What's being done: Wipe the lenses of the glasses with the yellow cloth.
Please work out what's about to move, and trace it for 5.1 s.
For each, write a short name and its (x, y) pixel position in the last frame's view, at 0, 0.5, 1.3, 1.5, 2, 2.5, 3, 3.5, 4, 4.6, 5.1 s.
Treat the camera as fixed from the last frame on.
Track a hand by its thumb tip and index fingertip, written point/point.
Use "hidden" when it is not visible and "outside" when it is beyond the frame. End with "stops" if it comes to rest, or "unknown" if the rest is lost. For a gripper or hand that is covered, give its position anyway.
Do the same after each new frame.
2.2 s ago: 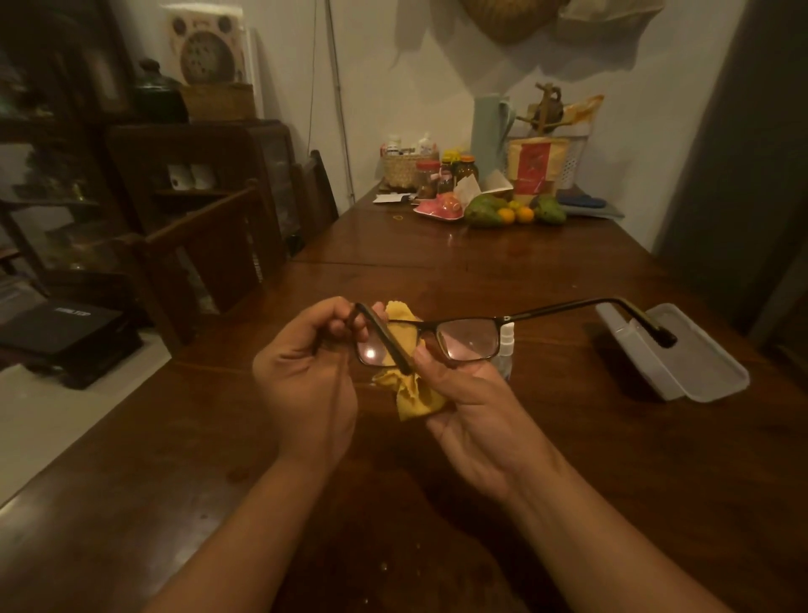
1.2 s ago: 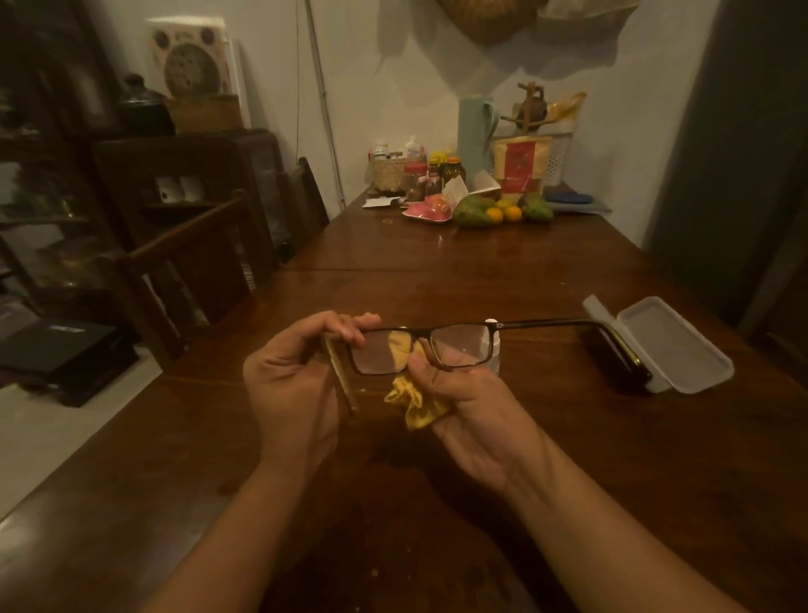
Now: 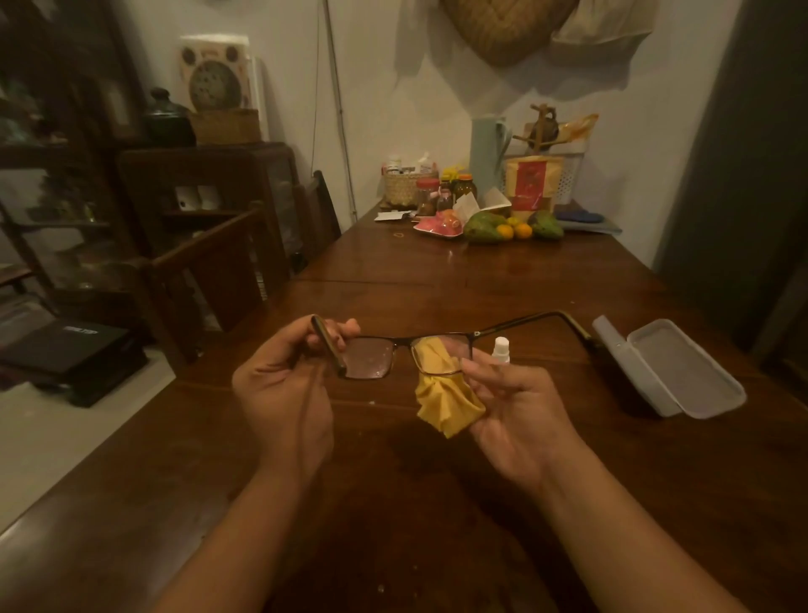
black-framed glasses: (404, 345) (410, 347) (383, 339) (366, 336) (365, 346) (371, 349) (377, 352) (377, 348) (379, 357) (378, 354) (396, 370)
yellow wiping cloth: (444, 396) (444, 398) (446, 392) (434, 391) (420, 389) (420, 408) (421, 411) (429, 404) (436, 404) (403, 410) (407, 409)
left hand: (328, 337)/(342, 332) (331, 343)/(343, 324) (308, 330)/(316, 313) (298, 331)/(299, 308) (300, 337)/(300, 311) (297, 334)/(305, 318) (311, 335)/(315, 317) (310, 338)/(313, 319) (312, 337)/(318, 320) (312, 338)/(312, 312) (347, 341)/(362, 326)
right hand: (459, 370)/(431, 349) (446, 374)/(424, 350) (435, 367)/(443, 340) (441, 384)/(438, 344) (420, 374)/(415, 344) (427, 381)/(420, 361) (427, 389)/(410, 358) (435, 389)/(430, 352) (437, 403)/(427, 360) (410, 386)/(400, 365) (414, 368)/(409, 347)

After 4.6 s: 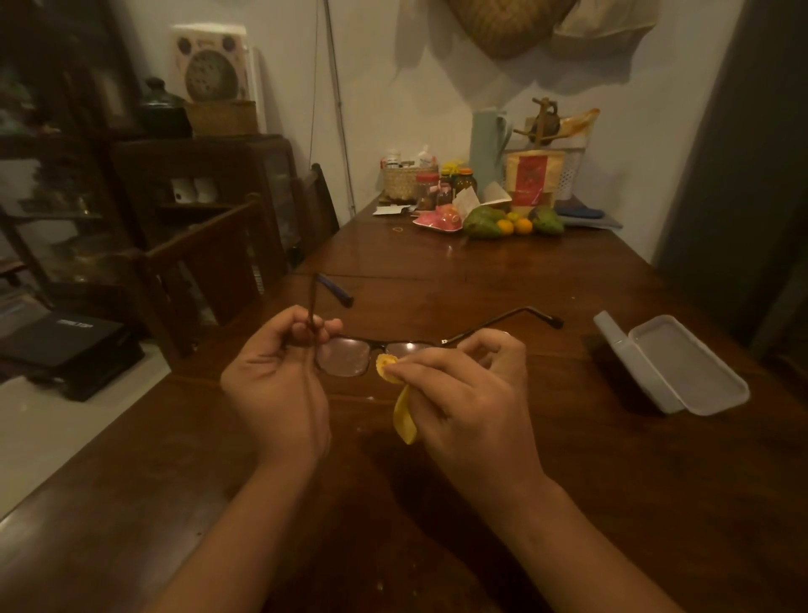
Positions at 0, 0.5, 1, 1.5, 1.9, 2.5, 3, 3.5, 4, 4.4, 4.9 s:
black-framed glasses: (377, 349) (397, 365) (384, 366) (385, 366) (386, 369) (394, 369) (389, 368) (379, 339) (415, 359) stops
yellow wiping cloth: (403, 406) (407, 404) (398, 427) (415, 406) (398, 435) (416, 411) (405, 430) (377, 454) (386, 429) (385, 445) (392, 428)
left hand: (310, 332)/(310, 305) (346, 335)/(361, 319) (335, 339)/(347, 324) (338, 335)/(355, 315) (337, 345)/(356, 323) (348, 340)/(365, 315) (340, 335)/(353, 327) (305, 335)/(302, 305) (339, 338)/(346, 323) (325, 335)/(340, 323) (334, 334)/(335, 310)
right hand: (410, 381)/(400, 360) (415, 363)/(409, 341) (394, 399)/(378, 372) (417, 366)/(405, 350) (391, 401)/(377, 376) (411, 368)/(410, 350) (390, 410)/(369, 394) (374, 406)/(366, 385) (394, 383)/(386, 352) (385, 383)/(368, 358) (400, 380)/(399, 332)

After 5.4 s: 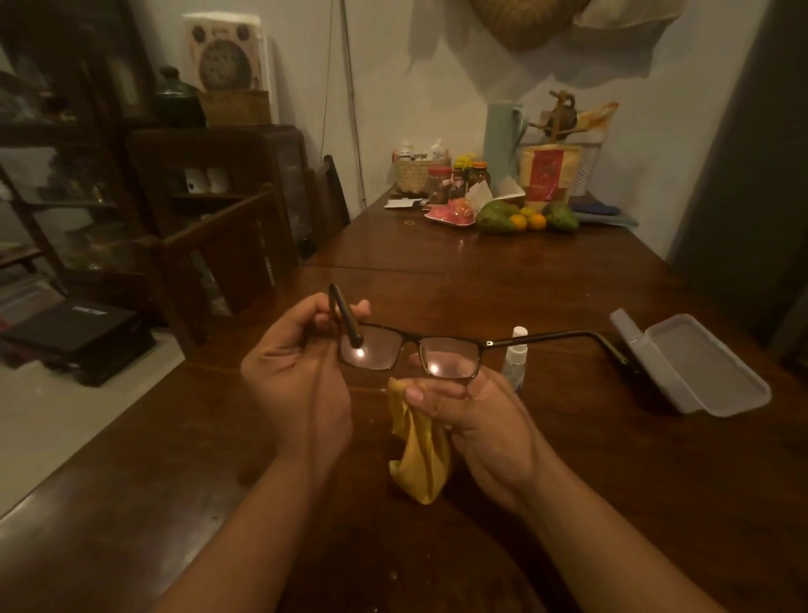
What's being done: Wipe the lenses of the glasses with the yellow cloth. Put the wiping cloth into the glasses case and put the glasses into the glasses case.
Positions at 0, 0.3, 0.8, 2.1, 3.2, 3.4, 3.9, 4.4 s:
black-framed glasses: (412, 343) (402, 343) (389, 350) (436, 379) (440, 380) (440, 378) (435, 380) (401, 376)
yellow wiping cloth: (420, 449) (427, 459) (432, 469) (674, 325) (636, 351) (608, 353) (632, 377) (632, 377)
translucent plastic glasses case: (691, 364) (691, 364) (691, 364) (691, 364) (650, 369) (638, 363) (652, 372) (652, 372)
left hand: (335, 318)/(339, 298) (329, 318)/(336, 299) (328, 322)/(340, 308) (388, 418)/(409, 414) (403, 411)/(425, 393) (405, 406)/(424, 390) (411, 430)/(429, 409) (358, 370)/(381, 355)
right hand: (415, 398)/(413, 357) (412, 405)/(410, 378) (427, 446)/(394, 405) (670, 304)/(667, 284) (640, 355)/(626, 338) (620, 356)/(608, 359) (605, 346)/(585, 336) (496, 428)/(473, 406)

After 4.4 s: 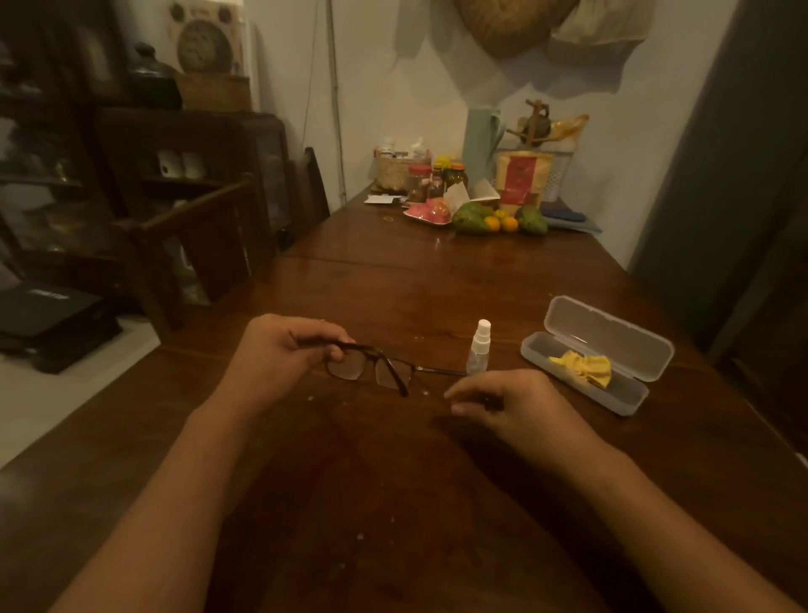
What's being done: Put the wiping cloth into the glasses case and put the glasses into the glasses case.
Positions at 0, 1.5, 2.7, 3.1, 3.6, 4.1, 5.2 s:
black-framed glasses: (374, 360) (398, 362) (557, 300) (596, 328) (592, 349) (575, 356) (627, 364)
translucent plastic glasses case: (597, 356) (597, 356) (597, 356) (597, 356) (597, 356) (581, 343) (629, 345)
left hand: (333, 354)/(355, 339) (350, 320)/(359, 303) (494, 424)/(517, 401) (602, 491)/(622, 461) (615, 487)/(637, 460) (614, 489)/(637, 460) (621, 387)/(639, 355)
right hand: (459, 410)/(438, 389) (456, 362)/(442, 345) (536, 306)/(530, 281) (573, 327)/(565, 317) (584, 351)/(577, 341) (580, 358)/(566, 349) (626, 354)/(641, 325)

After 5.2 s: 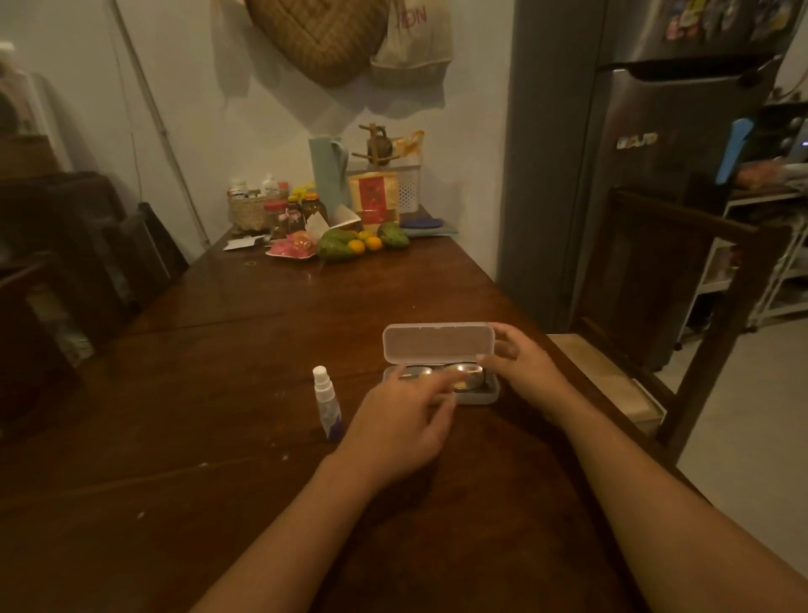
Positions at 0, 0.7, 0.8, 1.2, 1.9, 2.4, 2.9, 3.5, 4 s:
translucent plastic glasses case: (441, 361) (468, 366) (471, 370) (476, 381) (463, 374) (453, 376) (454, 379) (443, 373) (450, 367)
left hand: (457, 397)/(466, 361) (429, 354)/(436, 324) (430, 357)/(440, 332) (441, 366)/(444, 350) (415, 389)/(440, 357) (415, 379)/(428, 373) (417, 384)/(429, 378) (410, 383)/(424, 374) (411, 383)/(424, 366)
right hand: (473, 354)/(478, 323) (490, 363)/(480, 336) (495, 366)/(480, 343) (504, 357)/(478, 351) (480, 365)/(468, 363) (487, 385)/(470, 367) (482, 379)/(470, 374) (485, 383)/(467, 367) (480, 374)/(467, 363)

